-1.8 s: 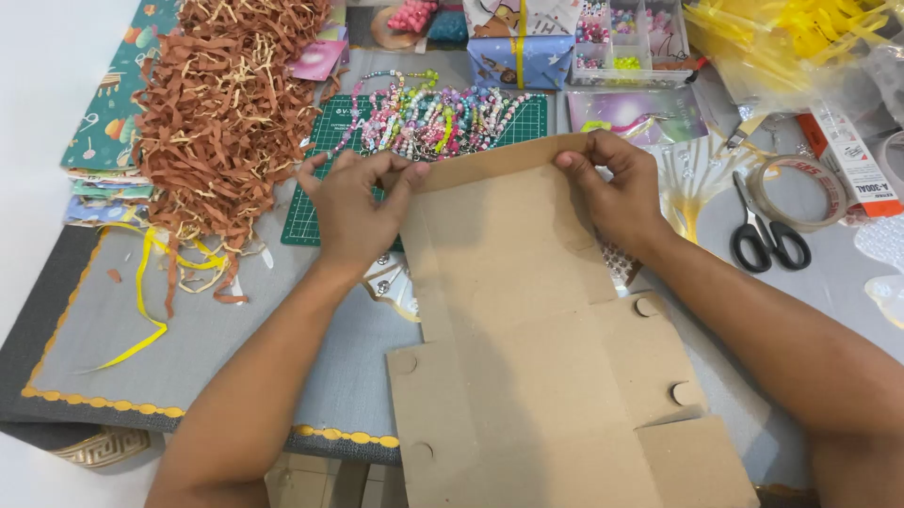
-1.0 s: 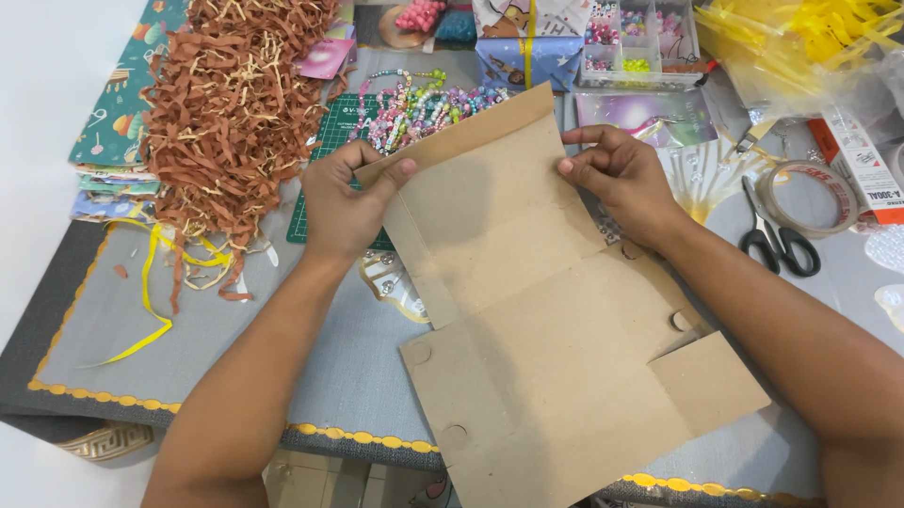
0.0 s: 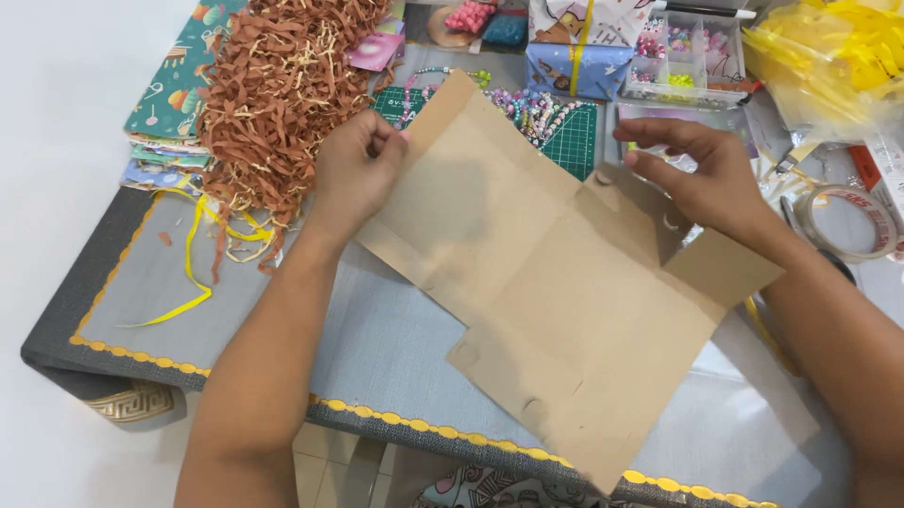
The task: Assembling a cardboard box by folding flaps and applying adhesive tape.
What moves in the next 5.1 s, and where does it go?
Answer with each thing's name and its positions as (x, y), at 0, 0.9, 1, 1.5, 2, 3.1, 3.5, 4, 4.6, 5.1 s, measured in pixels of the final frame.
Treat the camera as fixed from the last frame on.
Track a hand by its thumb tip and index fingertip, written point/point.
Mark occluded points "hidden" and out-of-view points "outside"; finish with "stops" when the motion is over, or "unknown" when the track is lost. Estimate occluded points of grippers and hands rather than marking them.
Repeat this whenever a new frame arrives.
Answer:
brown cardboard box blank: (544, 268) (582, 216) (587, 223) (580, 223) (593, 222) (599, 214) (598, 217) (593, 212) (597, 217) (599, 220)
left hand: (401, 137)/(395, 152) (421, 195)/(434, 181) (427, 224)/(428, 208) (431, 338)/(459, 279) (431, 296)/(436, 284) (455, 298)/(456, 270) (439, 312)/(456, 270) (440, 305)/(453, 261) (537, 285)/(548, 287) (536, 305)/(559, 290)
right hand: (627, 157)/(620, 127) (562, 348)/(576, 286) (570, 340)/(589, 287) (531, 286)/(544, 287) (539, 275)/(563, 281) (543, 287)/(524, 292) (592, 339)/(532, 293) (577, 283)/(549, 253) (575, 289)/(572, 234) (597, 281)/(587, 233)

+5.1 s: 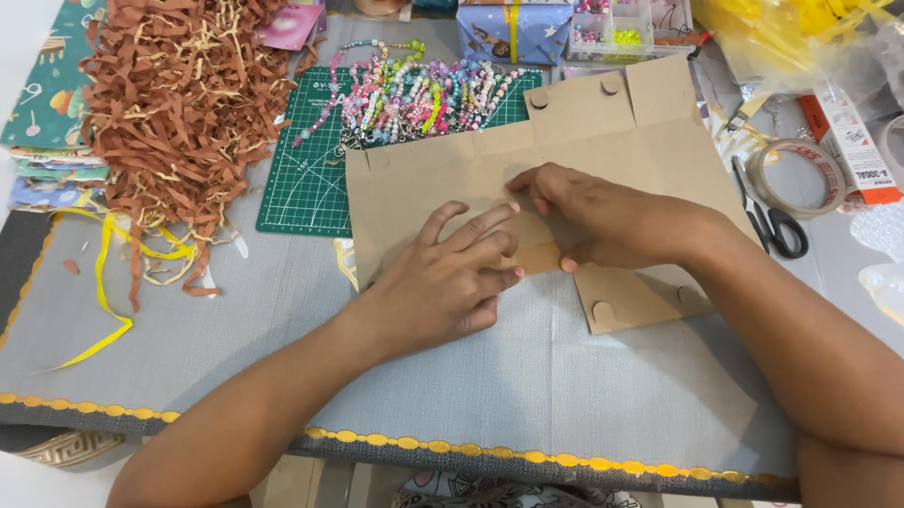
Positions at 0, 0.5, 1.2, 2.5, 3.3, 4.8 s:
brown cardboard box blank: (551, 202) (546, 213) (561, 249) (564, 256) (562, 256) (566, 236)
left hand: (493, 299)/(516, 280) (425, 196)/(415, 152) (449, 212)/(451, 198) (471, 301)/(411, 242) (366, 279)/(351, 253) (371, 202)/(373, 201)
right hand: (554, 266)/(541, 218) (555, 280)/(511, 215) (519, 204)/(515, 171) (496, 236)/(479, 216) (497, 235)/(478, 212) (506, 213)/(487, 184)

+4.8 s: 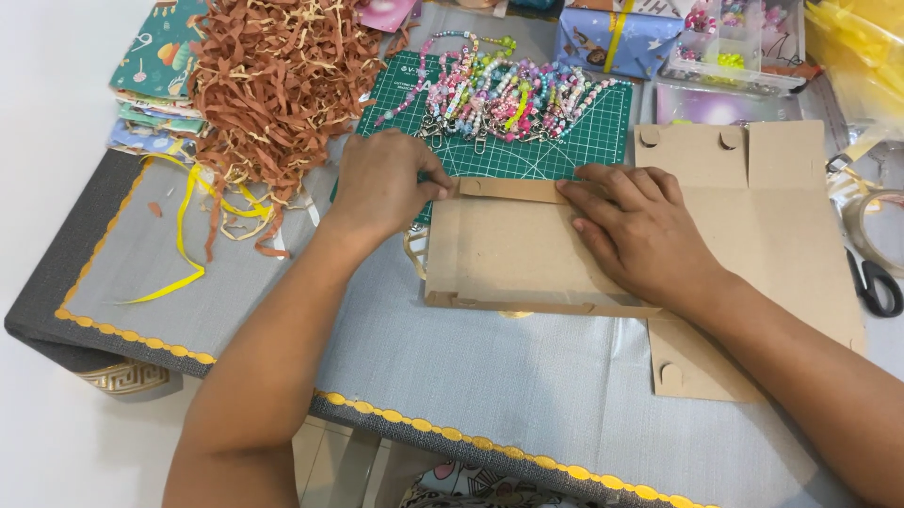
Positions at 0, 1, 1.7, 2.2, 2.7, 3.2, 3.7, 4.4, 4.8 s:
brown cardboard box blank: (636, 254) (639, 252) (632, 252) (633, 252) (604, 265) (613, 263) (591, 262) (559, 268) (566, 272)
left hand: (440, 191)/(442, 190) (450, 186)/(449, 181) (532, 248)/(512, 170) (530, 246)/(514, 171) (499, 244)/(516, 178) (521, 234)/(527, 235) (498, 267)/(528, 205) (532, 237)/(528, 226) (564, 293)/(576, 249)
right hand: (576, 221)/(561, 189) (576, 222)/(561, 189) (612, 206)/(608, 200) (626, 192)/(617, 163) (779, 194)/(797, 147) (743, 200)/(817, 148) (764, 201)/(772, 199) (713, 226)/(762, 167) (716, 247)/(724, 250)

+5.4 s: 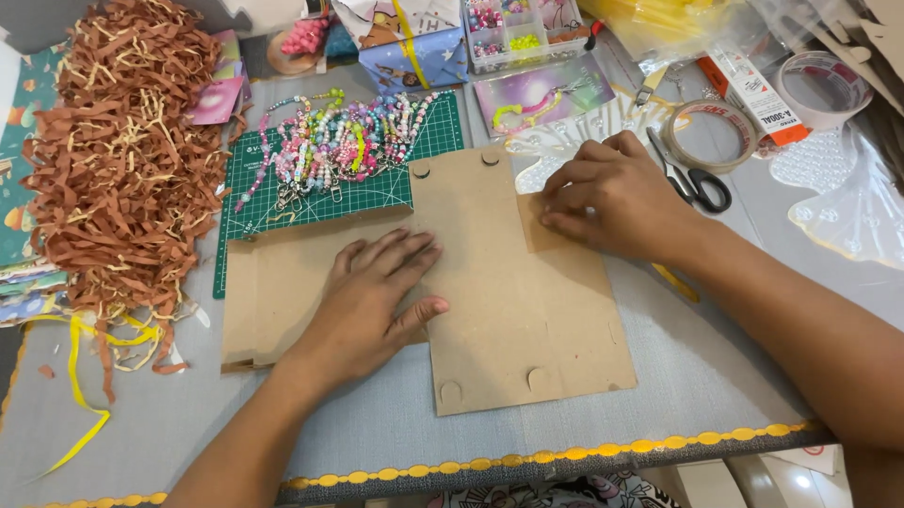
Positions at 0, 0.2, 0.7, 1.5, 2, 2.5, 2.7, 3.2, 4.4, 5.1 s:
brown cardboard box blank: (429, 282) (428, 282) (424, 283) (425, 274) (419, 280) (420, 281) (420, 282) (421, 279) (396, 260) (390, 245)
left hand: (446, 304)/(440, 254) (445, 303)/(440, 253) (443, 304)/(437, 252) (411, 301)/(392, 221) (416, 302)/(395, 201) (433, 306)/(434, 255) (434, 285)/(433, 255) (440, 284)/(430, 215) (469, 380)/(460, 284) (409, 257)/(410, 261)
right hand: (543, 217)/(554, 212) (537, 212)/(537, 202) (552, 206)/(563, 203) (541, 186)/(526, 162) (527, 215)/(503, 215) (499, 252)/(483, 213) (493, 269)/(479, 209) (509, 221)/(505, 210) (511, 245)/(509, 190) (586, 342)/(523, 233)

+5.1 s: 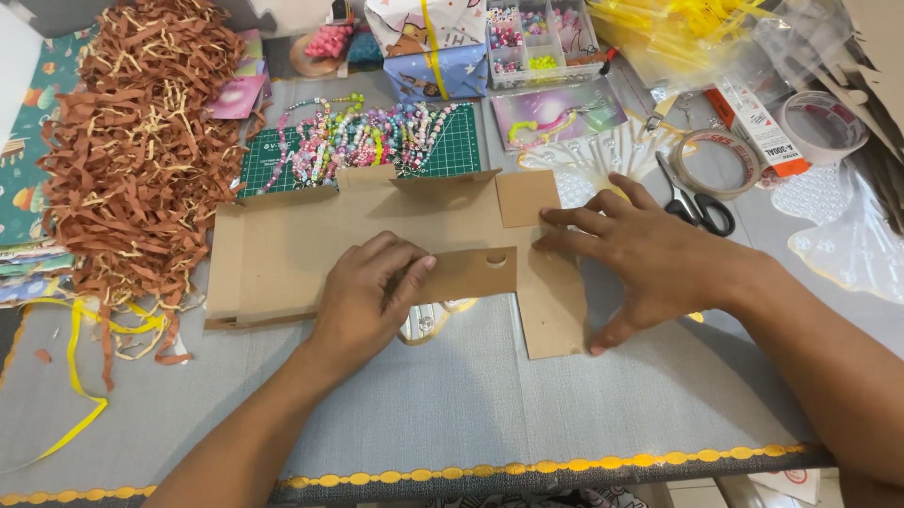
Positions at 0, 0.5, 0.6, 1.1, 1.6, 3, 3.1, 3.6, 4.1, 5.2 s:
brown cardboard box blank: (410, 250) (396, 270) stops
left hand: (429, 263)/(428, 267) (433, 270)/(431, 250) (438, 272)/(419, 238) (439, 273)/(428, 242) (439, 278)/(441, 268) (471, 302)/(477, 297) (473, 316)/(486, 301) (431, 331)/(451, 310) (435, 299)/(441, 304) (461, 309)/(437, 283)
right hand: (596, 357)/(539, 247) (540, 392)/(521, 250) (539, 386)/(517, 253) (539, 278)/(548, 260) (571, 352)/(543, 292) (547, 268)/(541, 234) (538, 278)/(543, 276) (598, 306)/(547, 291) (590, 286)/(598, 299) (555, 266)/(556, 277)

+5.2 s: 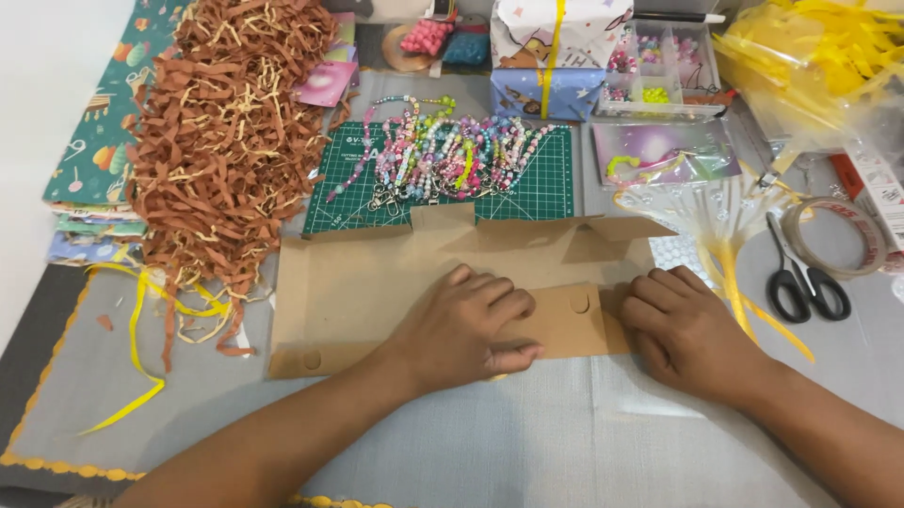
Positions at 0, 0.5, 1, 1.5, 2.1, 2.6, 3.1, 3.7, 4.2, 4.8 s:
brown cardboard box blank: (469, 291) (471, 291) (476, 301) (476, 300) (472, 293) (484, 283) (501, 273) (504, 286) (520, 335) (524, 292)
left hand: (539, 349)/(518, 318) (525, 340)/(526, 320) (523, 349)/(525, 324) (522, 350)/(525, 326) (523, 341)/(530, 300) (494, 247)/(494, 169) (493, 258)/(488, 223) (505, 269)/(524, 241) (459, 284)/(465, 247) (399, 278)/(412, 248)
right hand: (641, 317)/(641, 329) (631, 334)/(614, 327) (622, 329)/(609, 323) (621, 334)/(604, 321) (604, 273)/(621, 249) (639, 203)/(632, 206) (600, 292)/(588, 217) (586, 344)/(608, 337) (664, 371)/(686, 376) (721, 288)/(672, 279)

